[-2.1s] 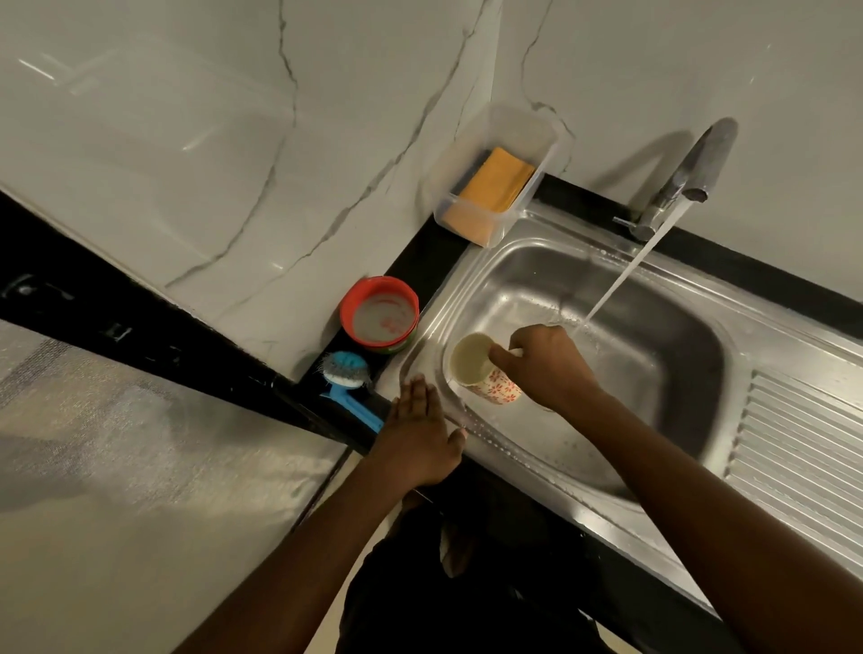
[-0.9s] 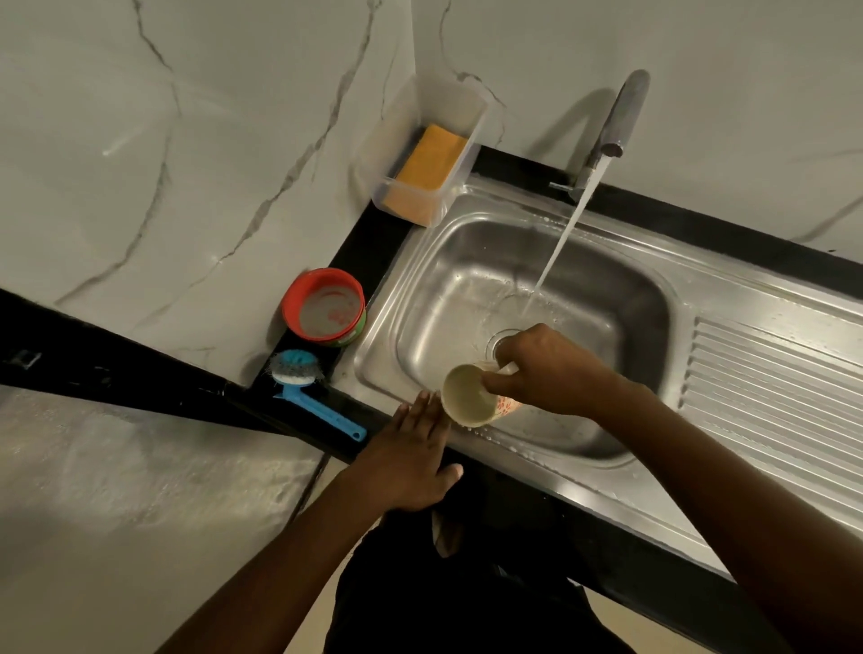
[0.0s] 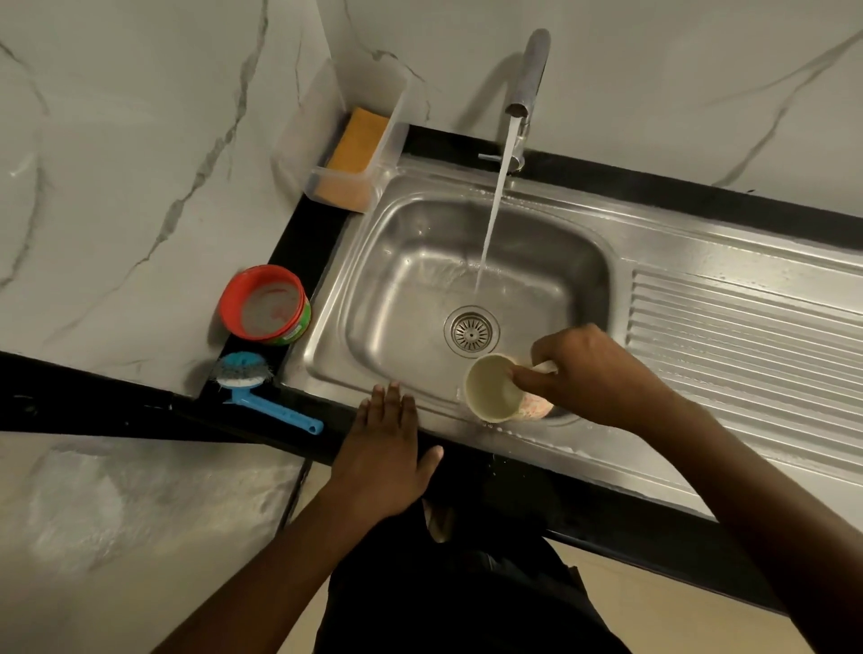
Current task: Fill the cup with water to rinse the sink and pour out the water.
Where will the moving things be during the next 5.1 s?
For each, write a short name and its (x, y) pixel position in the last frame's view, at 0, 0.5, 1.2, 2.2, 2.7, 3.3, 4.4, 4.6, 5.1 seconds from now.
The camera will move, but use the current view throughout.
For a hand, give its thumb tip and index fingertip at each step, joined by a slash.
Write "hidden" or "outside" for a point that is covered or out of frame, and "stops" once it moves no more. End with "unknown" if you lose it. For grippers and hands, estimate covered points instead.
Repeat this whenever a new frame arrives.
cream mug with red flowers: (503, 390) (573, 417) (684, 462) (566, 418) (729, 456) (852, 511) outside outside outside
left hand: (440, 444)/(409, 389) (542, 491)/(528, 423) (573, 496)/(548, 425) (531, 457)/(493, 404) (631, 500)/(630, 436) (725, 537)/(733, 476) (781, 521)/(764, 450) (848, 541)/(827, 478) (820, 465)/(804, 405)
right hand: (508, 369)/(549, 383) (575, 397)/(600, 400) (692, 444)/(748, 476) (572, 391)/(600, 396) (746, 439)/(800, 475) outside outside outside outside

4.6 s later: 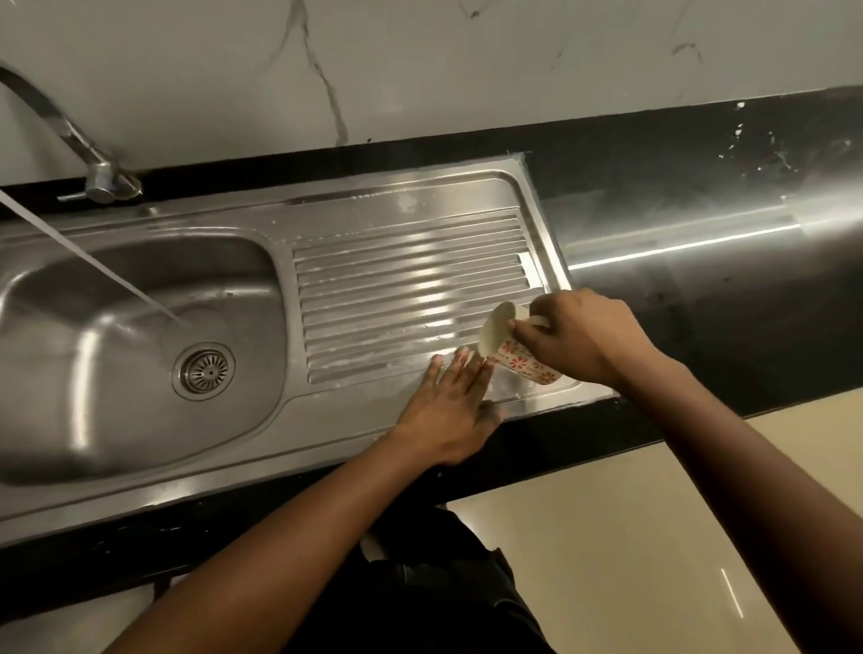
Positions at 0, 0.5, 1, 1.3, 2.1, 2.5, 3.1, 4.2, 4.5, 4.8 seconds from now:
cream mug with red flowers: (516, 344) (556, 324) (529, 325) (504, 274) (280, 285) (32, 271) outside outside outside outside
left hand: (500, 405)/(487, 358) (473, 352)/(454, 308) (446, 334)/(428, 295) (382, 335)/(358, 297) (225, 349)/(227, 334) (45, 327)/(75, 323) outside outside outside outside
right hand: (511, 318)/(543, 336) (558, 290)/(563, 307) (517, 299)/(538, 313) (502, 247)/(517, 262) (296, 275)/(303, 293) (60, 275)/(67, 287) (18, 235)/(27, 247) (14, 221)/(26, 237) (14, 220)/(25, 239) (21, 224)/(28, 236)

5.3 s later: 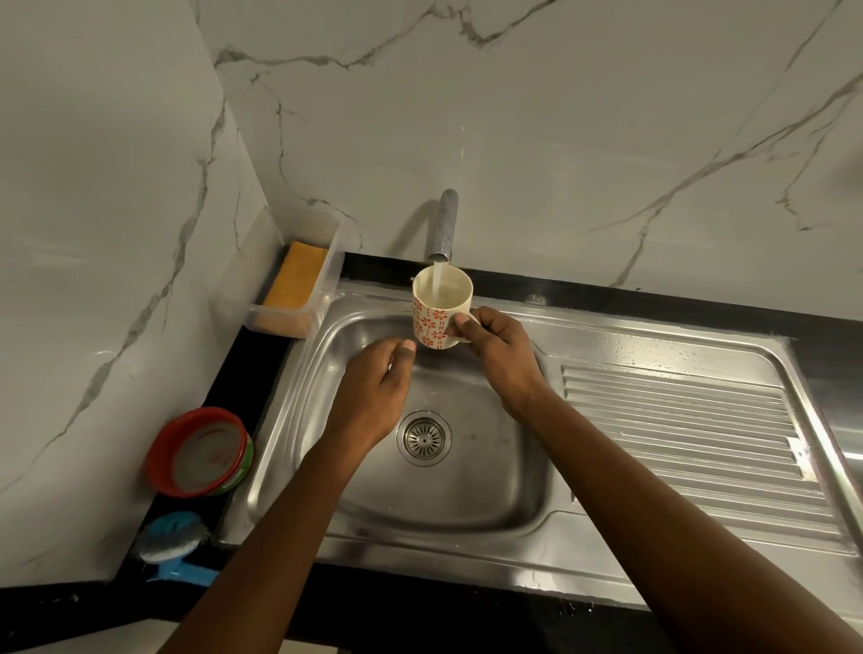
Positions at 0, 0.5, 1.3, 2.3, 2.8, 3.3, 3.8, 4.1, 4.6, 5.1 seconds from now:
cream mug with red flowers: (441, 306) (442, 307) (623, 393) outside outside outside outside outside (818, 591) outside
left hand: (407, 340)/(410, 365) (407, 343)/(410, 365) (526, 409)/(535, 404) outside outside outside outside/(848, 604) outside/(839, 606) (726, 635)/(704, 573) (772, 572)/(751, 514)
right hand: (461, 316)/(451, 320) (461, 317)/(452, 321) (653, 411)/(634, 427) outside outside outside outside outside (859, 601)/outside outside

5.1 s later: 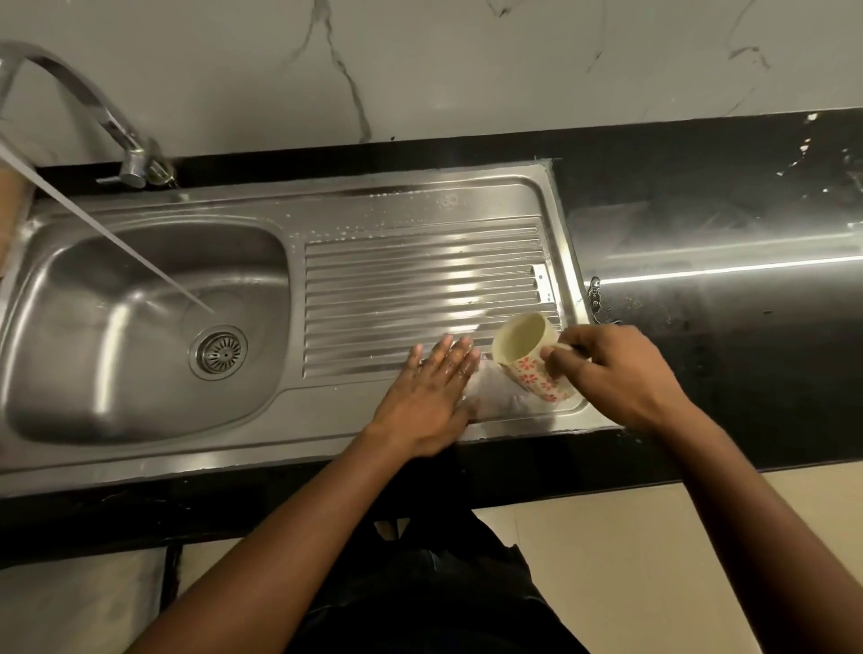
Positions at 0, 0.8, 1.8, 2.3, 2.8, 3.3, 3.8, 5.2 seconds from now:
cream mug with red flowers: (531, 356) (562, 320) (508, 282) (564, 280) (524, 257) (527, 232) (554, 228) (510, 185)
left hand: (475, 394)/(472, 346) (405, 352)/(369, 314) (502, 333)/(499, 296) (492, 314)/(475, 271) (436, 289)/(408, 259) (510, 272)/(498, 238) (511, 260)/(494, 223) (444, 222)/(407, 201)
right hand: (546, 347)/(551, 368) (579, 312)/(576, 334) (523, 275)/(540, 296) (578, 264)/(583, 288) (541, 246)/(546, 266) (540, 214)/(556, 233) (573, 208)/(572, 232) (509, 160)/(518, 178)

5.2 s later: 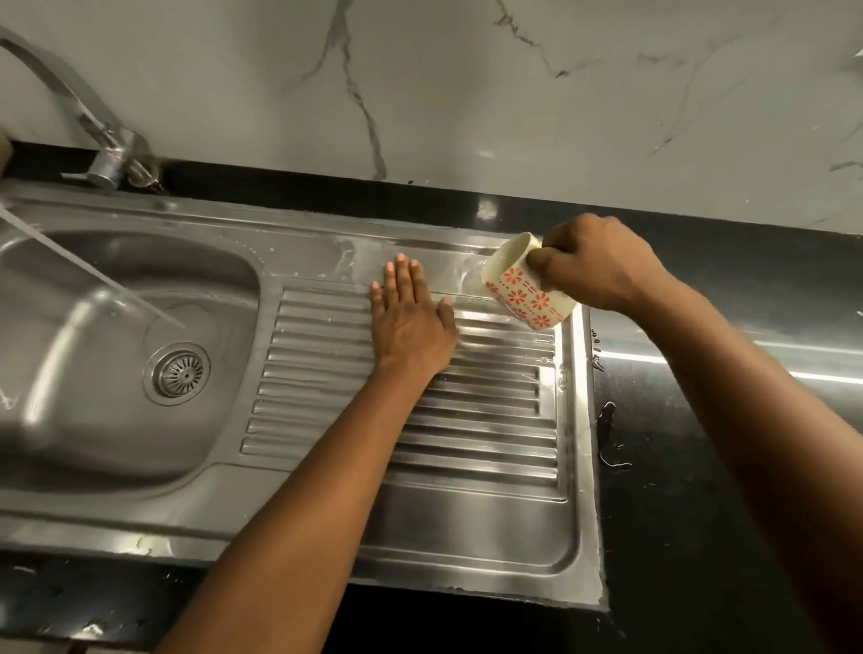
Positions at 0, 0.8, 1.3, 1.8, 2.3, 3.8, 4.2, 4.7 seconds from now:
cream mug with red flowers: (527, 283) (561, 271) (566, 285) (448, 261) (453, 270) (556, 380) (603, 370) (583, 439)
left hand: (445, 297)/(410, 261) (508, 300)/(487, 256) (508, 327)/(501, 283) (372, 283)/(353, 246) (403, 297)/(396, 255) (397, 370)/(364, 323) (549, 400)/(551, 353) (526, 464)/(525, 414)
right hand: (532, 254)/(539, 276) (561, 241)/(572, 259) (569, 251)/(573, 270) (444, 233)/(457, 249) (434, 239)/(459, 245) (574, 340)/(570, 363) (592, 329)/(606, 340) (566, 386)/(585, 409)

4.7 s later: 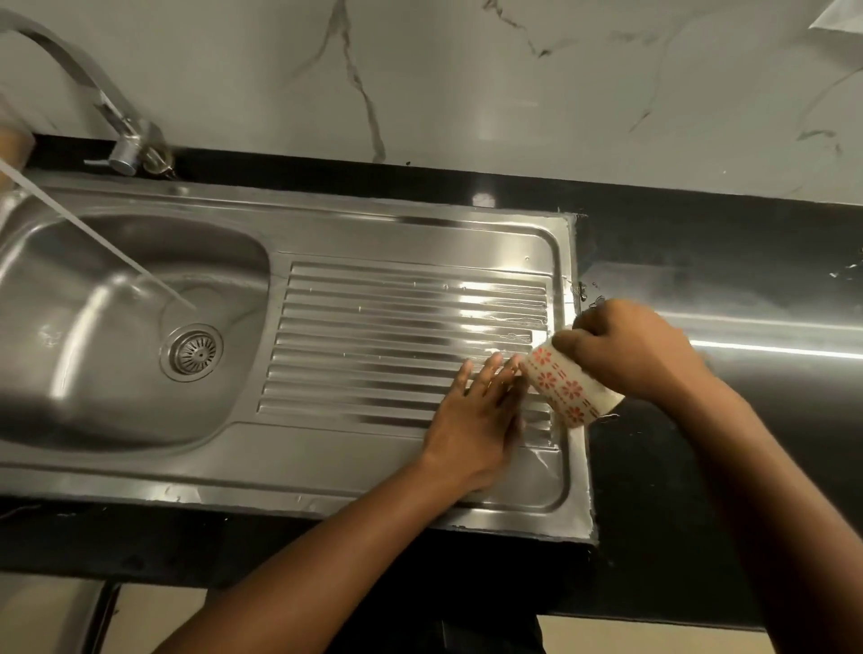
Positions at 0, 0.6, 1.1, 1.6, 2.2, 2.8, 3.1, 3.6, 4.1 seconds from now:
cream mug with red flowers: (570, 382) (474, 374) (248, 293) (46, 233) outside outside outside outside outside
left hand: (521, 415)/(520, 373) (346, 372)/(328, 329) (194, 370)/(200, 348) (23, 297)/(52, 324) outside outside outside outside outside
right hand: (554, 334)/(572, 356) (452, 336)/(475, 353) (278, 299)/(273, 307) (78, 238)/(73, 245) (0, 199)/outside outside (3, 193)/outside (4, 189)/outside (14, 189)/(0, 219)

